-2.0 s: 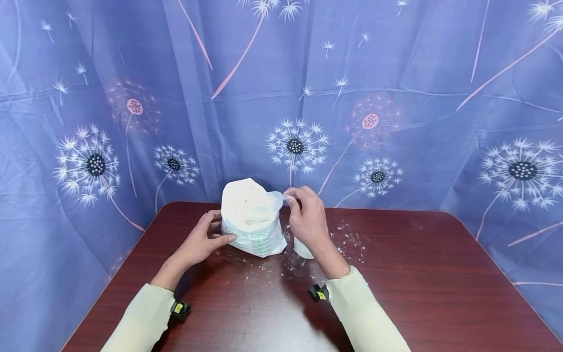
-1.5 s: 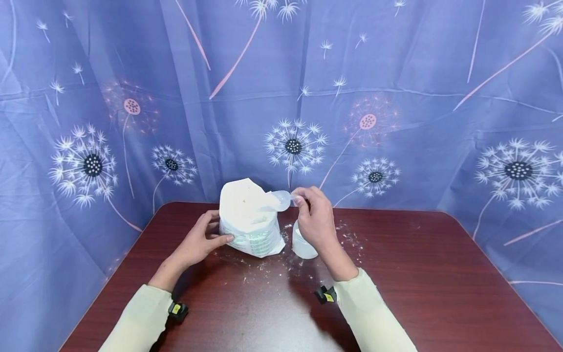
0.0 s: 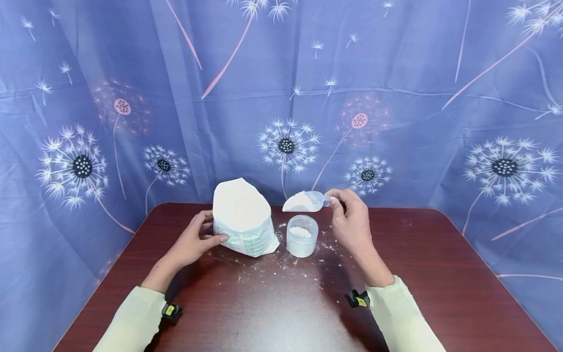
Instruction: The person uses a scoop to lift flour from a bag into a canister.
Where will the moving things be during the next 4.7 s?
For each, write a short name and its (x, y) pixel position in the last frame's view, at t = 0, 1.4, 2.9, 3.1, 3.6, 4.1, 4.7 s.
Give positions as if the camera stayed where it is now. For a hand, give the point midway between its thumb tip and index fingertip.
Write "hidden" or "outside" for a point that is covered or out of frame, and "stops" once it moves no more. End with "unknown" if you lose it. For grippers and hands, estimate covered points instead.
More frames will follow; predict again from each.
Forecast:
translucent plastic scoop: (309, 201) (324, 207) (320, 217) (320, 217) (320, 217) (320, 217) (323, 213)
right hand: (332, 198) (345, 200) (336, 207) (335, 207) (335, 207) (335, 206) (339, 204)

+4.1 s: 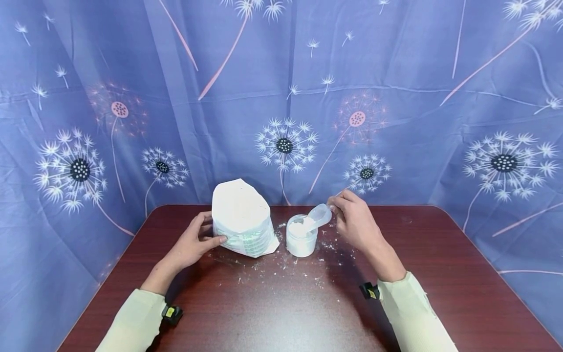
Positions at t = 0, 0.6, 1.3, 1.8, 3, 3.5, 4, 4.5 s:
translucent plastic scoop: (319, 216) (322, 212) (320, 209) (316, 206) (303, 201) (292, 202) (289, 201) (279, 200)
right hand: (334, 205) (337, 203) (338, 201) (336, 199) (325, 196) (312, 198) (309, 196) (298, 196)

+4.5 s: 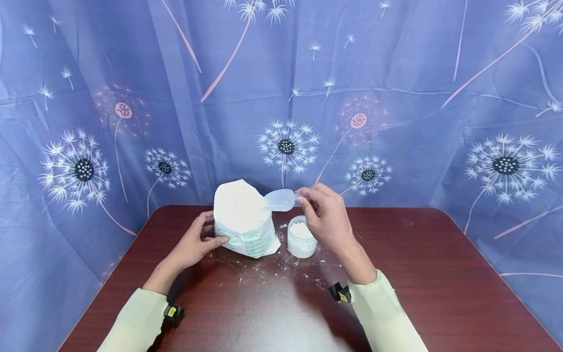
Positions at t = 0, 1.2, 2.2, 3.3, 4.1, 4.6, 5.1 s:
translucent plastic scoop: (281, 200) (262, 208) (252, 210) (244, 211) (239, 209) stops
right hand: (299, 197) (272, 205) (261, 206) (252, 202) (246, 203) (243, 207) (243, 206)

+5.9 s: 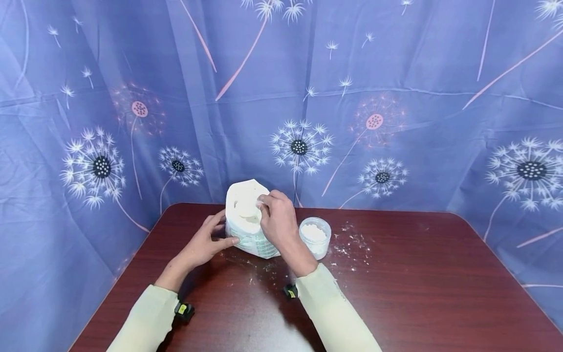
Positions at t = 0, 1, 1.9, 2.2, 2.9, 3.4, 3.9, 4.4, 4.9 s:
translucent plastic scoop: (250, 207) (262, 205) (270, 203) (272, 202) (293, 200) (312, 203) (330, 204) (337, 208) (339, 213)
right hand: (259, 202) (275, 199) (288, 199) (292, 197) (316, 196) (336, 199) (353, 200) (360, 202) (360, 206)

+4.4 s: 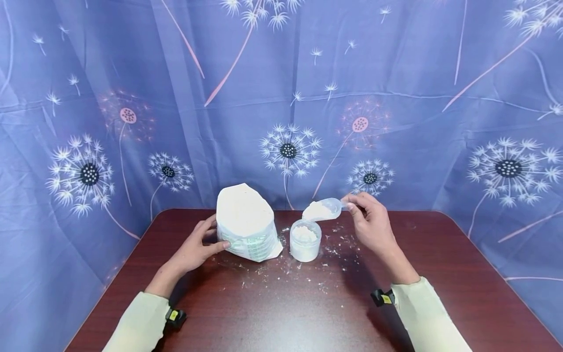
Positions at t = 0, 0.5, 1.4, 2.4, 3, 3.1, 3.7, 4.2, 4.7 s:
translucent plastic scoop: (325, 209) (328, 214) (327, 219) (324, 221) (323, 222) (323, 221) (325, 220) (325, 216) (325, 213)
right hand: (347, 203) (347, 206) (344, 210) (337, 211) (335, 212) (335, 212) (337, 212) (338, 208) (341, 205)

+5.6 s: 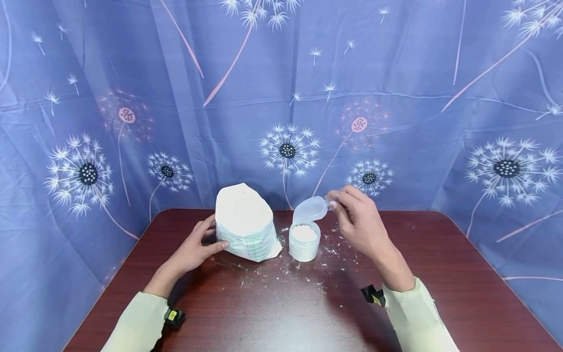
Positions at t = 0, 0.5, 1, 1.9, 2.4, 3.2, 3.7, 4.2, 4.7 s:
translucent plastic scoop: (312, 208) (300, 205) (284, 203) (273, 207) (268, 209) (264, 212) (261, 212) (259, 213) (255, 213)
right hand: (331, 200) (319, 197) (301, 196) (284, 197) (282, 205) (277, 208) (274, 211) (270, 210) (266, 210)

